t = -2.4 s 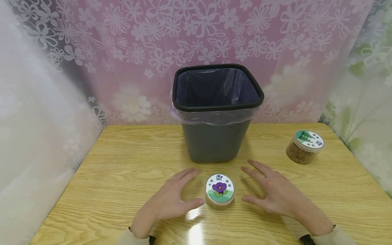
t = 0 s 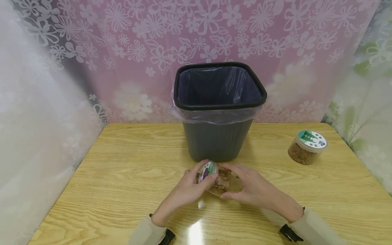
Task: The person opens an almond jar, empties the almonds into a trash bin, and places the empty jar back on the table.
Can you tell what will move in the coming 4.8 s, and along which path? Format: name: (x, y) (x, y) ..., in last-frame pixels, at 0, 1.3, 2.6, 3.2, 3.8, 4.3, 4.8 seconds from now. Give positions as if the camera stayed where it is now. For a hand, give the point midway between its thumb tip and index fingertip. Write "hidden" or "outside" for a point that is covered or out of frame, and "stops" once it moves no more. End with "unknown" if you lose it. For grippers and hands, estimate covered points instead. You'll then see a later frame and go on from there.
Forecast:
jar lid with purple flower label: (208, 173) (209, 181) (207, 180) (207, 179) stops
left hand: (216, 166) (214, 182) (215, 182) (215, 181) stops

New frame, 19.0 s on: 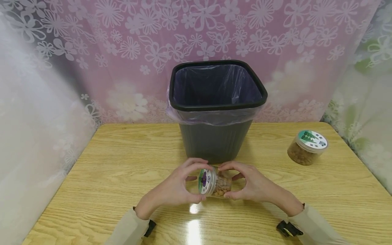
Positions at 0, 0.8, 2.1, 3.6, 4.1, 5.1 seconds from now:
left hand: (212, 183) (213, 182) (214, 179) (213, 175) (212, 174) (213, 182)

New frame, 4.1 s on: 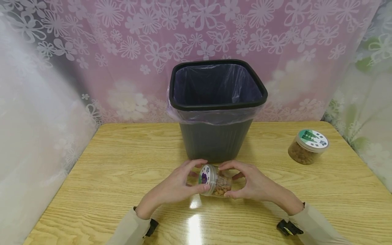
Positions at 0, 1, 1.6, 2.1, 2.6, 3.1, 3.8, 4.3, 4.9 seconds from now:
left hand: (212, 173) (214, 181) (214, 180) (214, 177) (214, 177) (214, 175) stops

